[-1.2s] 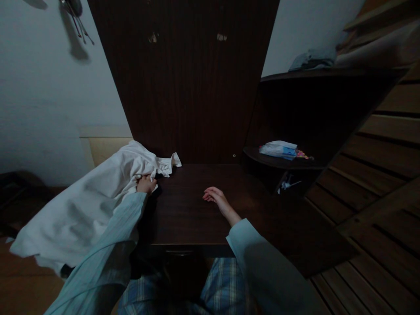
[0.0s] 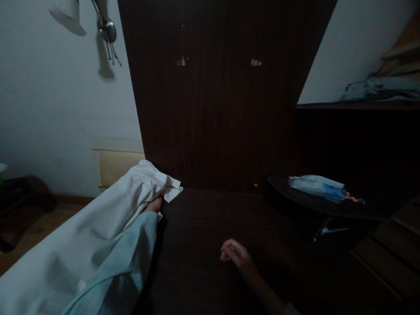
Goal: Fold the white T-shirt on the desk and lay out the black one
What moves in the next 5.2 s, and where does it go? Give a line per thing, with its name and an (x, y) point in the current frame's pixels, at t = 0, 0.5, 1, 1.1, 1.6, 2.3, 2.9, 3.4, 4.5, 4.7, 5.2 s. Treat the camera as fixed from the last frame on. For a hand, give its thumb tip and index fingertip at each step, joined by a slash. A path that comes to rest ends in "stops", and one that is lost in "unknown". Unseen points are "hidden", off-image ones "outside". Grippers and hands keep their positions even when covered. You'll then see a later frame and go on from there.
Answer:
white T-shirt: hidden (91, 235) (99, 230) (98, 232) (92, 252) stops
right hand: (222, 246)/(222, 253) (221, 247)/(222, 256) (220, 248)/(219, 261) (223, 247)/(220, 258) (261, 245)/(258, 248) (221, 235)/(224, 219) unknown

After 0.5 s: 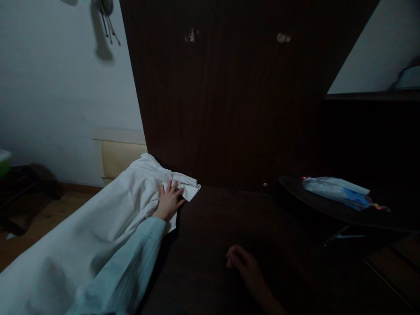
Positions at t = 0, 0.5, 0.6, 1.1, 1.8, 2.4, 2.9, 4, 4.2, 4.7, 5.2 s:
white T-shirt: (92, 234) (101, 228) (99, 230) (93, 251) stops
left hand: (182, 198)/(183, 190) (170, 191)/(171, 186) (172, 192)/(173, 185) (201, 226)/(202, 210) (205, 232)/(202, 215) (201, 229)/(201, 218) (200, 229)/(201, 218) (208, 235)/(205, 218) (209, 236)/(207, 220) (216, 239)/(211, 219) unknown
right hand: (229, 252)/(229, 261) (228, 254)/(226, 265) (230, 252)/(227, 263) (273, 254)/(268, 255) (228, 238)/(231, 219) unknown

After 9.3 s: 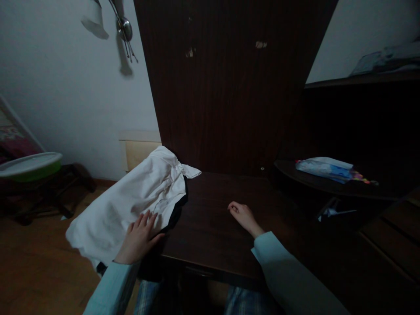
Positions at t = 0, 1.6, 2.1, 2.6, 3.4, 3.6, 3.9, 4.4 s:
white T-shirt: (131, 203) hidden hidden (161, 111) (163, 184) (159, 185) (157, 187) (155, 187)

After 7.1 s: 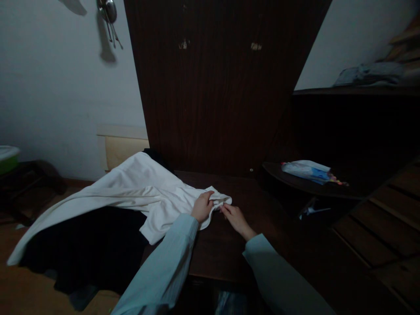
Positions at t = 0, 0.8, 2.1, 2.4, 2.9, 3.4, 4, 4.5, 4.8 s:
white T-shirt: (141, 189) (141, 190) (140, 190) (141, 191) (152, 193) (182, 202) (186, 208) (192, 202) (225, 201)
left hand: (210, 202)/(214, 193) (210, 201)/(214, 193) (208, 201)/(212, 200) (217, 214)/(221, 213) (214, 207)/(217, 195) (210, 207)/(215, 199) (213, 210)/(219, 208) stops
right hand: (220, 206)/(220, 215) (221, 206)/(221, 215) (218, 210)/(219, 201) (217, 216)/(218, 199) (243, 198)/(247, 192) (275, 205)/(284, 206) (264, 202)/(272, 192) (221, 209)/(219, 204) (240, 205)/(237, 201)

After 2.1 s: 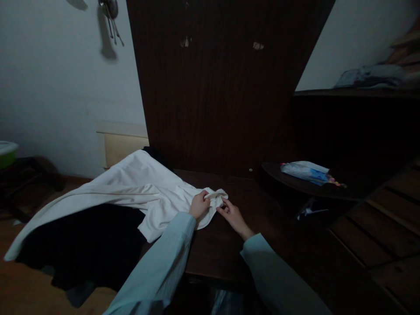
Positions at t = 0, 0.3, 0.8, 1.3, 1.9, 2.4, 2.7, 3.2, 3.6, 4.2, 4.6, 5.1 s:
white T-shirt: (139, 187) (140, 188) (151, 190) (181, 200) (185, 206) (191, 200) (223, 200) (226, 202) stops
black T-shirt with white lettering: (87, 241) (87, 241) (87, 241) (87, 241) (87, 241) (87, 241) (87, 241) (87, 241) (112, 221) (105, 216) (100, 213) (98, 213)
left hand: (207, 200)/(211, 199) (216, 212)/(220, 212) (213, 205)/(216, 194) (209, 205)/(214, 198) (212, 209)/(217, 206) (211, 209)/(217, 207) (209, 209)/(216, 208) (147, 203)/(151, 198) (76, 209)/(69, 201) unknown
right hand: (217, 208)/(218, 200) (216, 215)/(217, 199) (242, 197)/(246, 191) (273, 205)/(282, 206) (263, 202)/(271, 192) (220, 208)/(218, 203) (239, 204)/(236, 200) stops

